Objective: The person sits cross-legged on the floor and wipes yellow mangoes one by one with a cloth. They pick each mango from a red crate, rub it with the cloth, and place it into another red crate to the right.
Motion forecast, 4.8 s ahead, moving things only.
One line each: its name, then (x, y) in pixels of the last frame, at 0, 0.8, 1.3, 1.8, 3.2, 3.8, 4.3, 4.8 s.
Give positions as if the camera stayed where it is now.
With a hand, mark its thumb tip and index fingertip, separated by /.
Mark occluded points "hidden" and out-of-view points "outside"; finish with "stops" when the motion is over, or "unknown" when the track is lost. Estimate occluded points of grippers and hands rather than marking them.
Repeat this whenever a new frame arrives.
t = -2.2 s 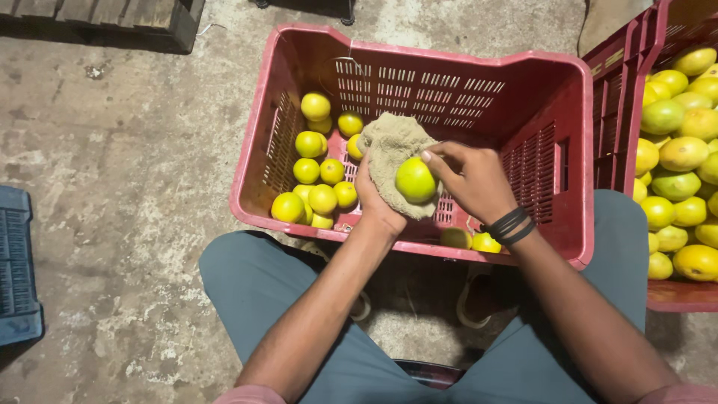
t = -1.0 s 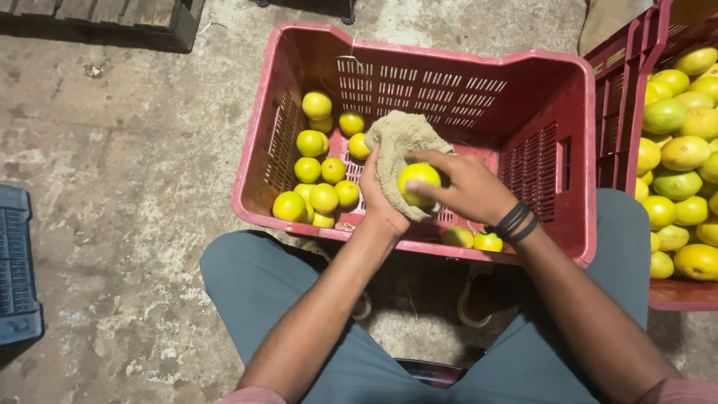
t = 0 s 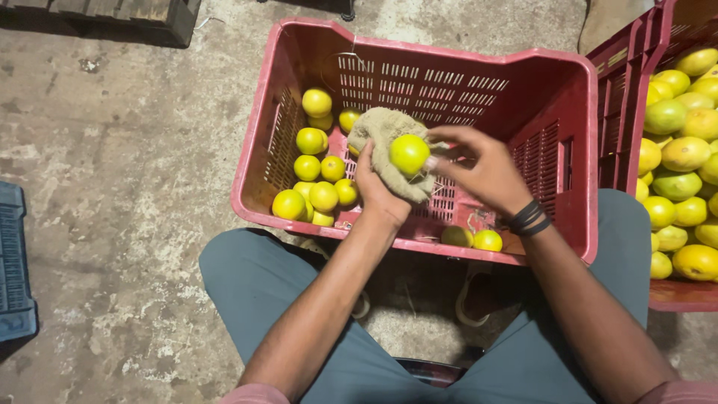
beige cloth: (386, 144) (393, 149) (398, 142) (396, 140) (406, 133) (401, 134) (399, 135) (390, 144)
yellow-green mango: (409, 155) (418, 172) (421, 169) (423, 179) (414, 168) (417, 172) (420, 154) (419, 151)
left hand: (367, 142)/(396, 129) (375, 144)/(402, 131) (384, 145)/(413, 136) (377, 146)/(408, 145) (377, 135)/(415, 131) (376, 138)/(415, 130) (393, 143)/(423, 136) (378, 146)/(407, 135)
right hand: (430, 168)/(430, 136) (418, 182)/(415, 145) (449, 143)/(452, 126) (432, 172)/(419, 158) (422, 158)/(427, 155) (419, 166)/(419, 146) (417, 174)/(426, 134) (426, 158)/(432, 123)

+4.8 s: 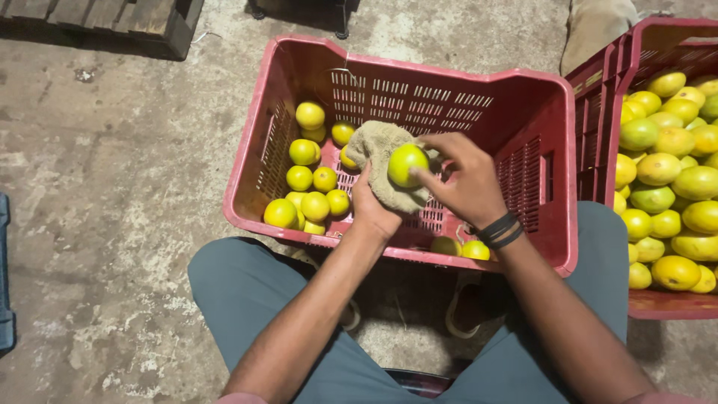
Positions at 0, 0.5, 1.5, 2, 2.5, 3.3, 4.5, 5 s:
beige cloth: (380, 157) (389, 149) (379, 147) (385, 150) (391, 154) (385, 153) (385, 141) (381, 148)
yellow-green mango: (408, 165) (403, 185) (403, 167) (404, 183) (407, 187) (401, 191) (395, 174) (401, 168)
left hand: (369, 160)/(397, 150) (369, 156)/(402, 153) (361, 145)/(387, 133) (364, 159)/(400, 150) (365, 155)/(398, 144) stops
right hand: (414, 172)/(420, 139) (413, 184)/(406, 165) (404, 192)/(408, 145) (411, 178)/(420, 148) (409, 197)/(410, 169) (412, 164)/(425, 187) (404, 183)/(410, 142) (407, 190)/(411, 142)

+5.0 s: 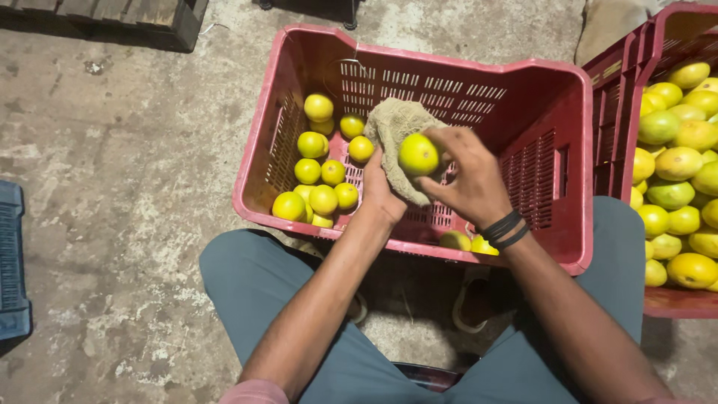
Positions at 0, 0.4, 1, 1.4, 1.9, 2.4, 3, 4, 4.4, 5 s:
beige cloth: (395, 137) (417, 156) (444, 178) (441, 156) (445, 166) (416, 162) (413, 150) (404, 149) (425, 152) (420, 149)
yellow-green mango: (418, 155) (662, 81) hidden hidden hidden hidden (696, 154) stops
yellow mango: (312, 145) (312, 145) (312, 145) (327, 149) (357, 155) (431, 160) (427, 186) (432, 167) (434, 192) (430, 192)
left hand: (380, 142)/(407, 132) (386, 145)/(413, 137) (421, 162)/(446, 157) (413, 167)/(434, 166) (406, 170)/(426, 172) (390, 158)/(423, 148) (386, 149)/(419, 140) (387, 148)/(419, 139) (400, 154)/(431, 148) (389, 152)/(422, 142)
right hand: (422, 179)/(427, 130) (671, 83)/(669, 83) (400, 121)/(399, 97) (342, 171)/(313, 140) (365, 182)/(355, 161) (439, 182)/(439, 129) (426, 197)/(431, 162) (437, 184)/(445, 146) (438, 179)/(439, 192) (428, 187)/(428, 193)

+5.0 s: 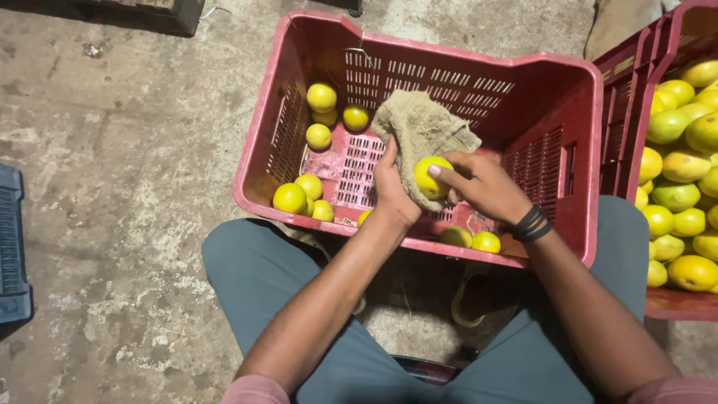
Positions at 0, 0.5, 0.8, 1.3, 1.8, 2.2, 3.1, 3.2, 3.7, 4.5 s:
yellow mango: (433, 176) (438, 177) (438, 156) (430, 154) (430, 172) (432, 157) (438, 164) (441, 162) (438, 168) (431, 163)
left hand: (391, 138)/(425, 128) (394, 139)/(424, 129) (395, 140)/(426, 131) (391, 133)/(425, 124) (383, 133)/(421, 125) (388, 129)/(421, 119) (392, 123)/(431, 117) (391, 131)/(427, 120) stops
right hand: (430, 172)/(430, 179) (432, 187)/(431, 163) (444, 162)/(449, 135) (450, 151)/(449, 132) (435, 165)/(430, 155) (429, 173)/(438, 136) (441, 161)/(438, 144) (451, 155)/(451, 138) (437, 175)/(436, 145) (442, 157)/(444, 128)

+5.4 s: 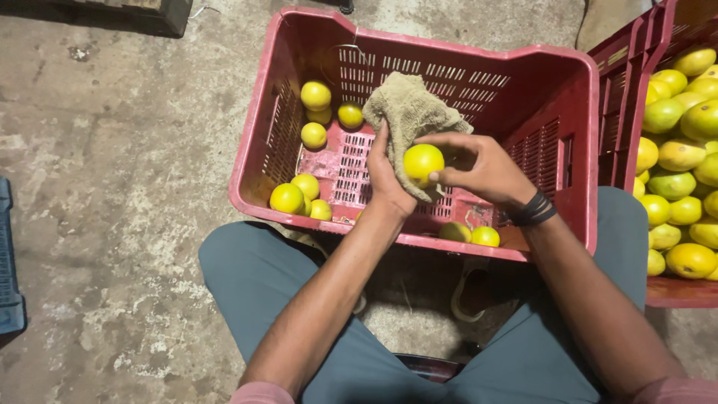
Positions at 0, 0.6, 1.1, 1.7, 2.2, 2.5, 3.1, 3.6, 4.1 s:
beige cloth: (411, 121) (408, 129) (402, 122) (403, 133) (405, 127) (401, 130) (402, 129) (407, 125) (403, 137)
yellow mango: (423, 163) (425, 164) (414, 155) (429, 163) (428, 154) (433, 137) (437, 149) (428, 161) (421, 166)
left hand: (381, 123)/(414, 113) (378, 130)/(409, 119) (380, 128)/(409, 119) (375, 124)/(408, 114) (378, 120)/(412, 110) (376, 119)/(411, 109) (383, 127)/(415, 118) (385, 129)/(419, 121) (375, 137)/(408, 131)
right hand: (431, 179)/(416, 142) (427, 187)/(417, 145) (421, 177)/(416, 138) (422, 184)/(414, 142) (421, 176)/(418, 133) (427, 160)/(436, 114) (445, 141)/(448, 124) (435, 144)/(430, 129) (416, 164)/(411, 160)

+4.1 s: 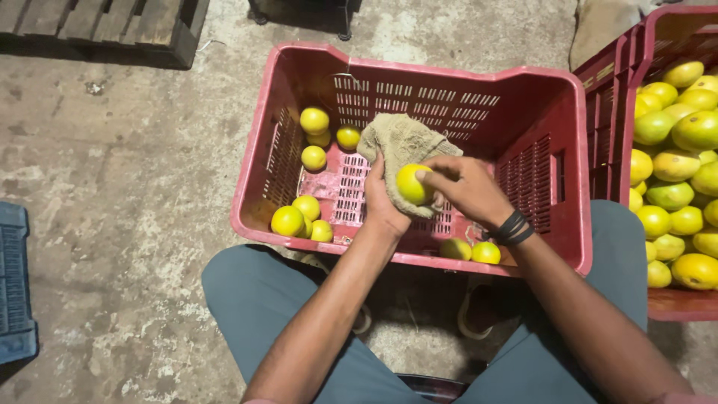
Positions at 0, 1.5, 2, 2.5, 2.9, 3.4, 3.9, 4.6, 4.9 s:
beige cloth: (404, 150) (394, 146) (397, 149) (410, 152) (397, 164) (410, 167) (416, 162) (425, 174) (415, 161)
yellow mango: (415, 183) (414, 171) (419, 178) (535, 117) (674, 146) stops
golden yellow mango: hidden (450, 168) (450, 168) (450, 168) (450, 168) (465, 157) (485, 142) (451, 156) (427, 198)
left hand: (376, 151)/(409, 145) (370, 144)/(399, 132) (380, 145)/(409, 137) (375, 145)/(402, 132) (365, 159)/(389, 142) (377, 162)/(403, 146) (371, 152)/(400, 129) (400, 149)/(425, 141) (388, 151)/(419, 145)
right hand: (416, 178)/(411, 173) (423, 189)/(419, 151) (422, 196)/(417, 153) (515, 126)/(555, 101) (515, 113)/(526, 92) (450, 184)/(448, 168) (472, 162)/(481, 122) (439, 175)/(454, 133) (420, 217)/(421, 174)

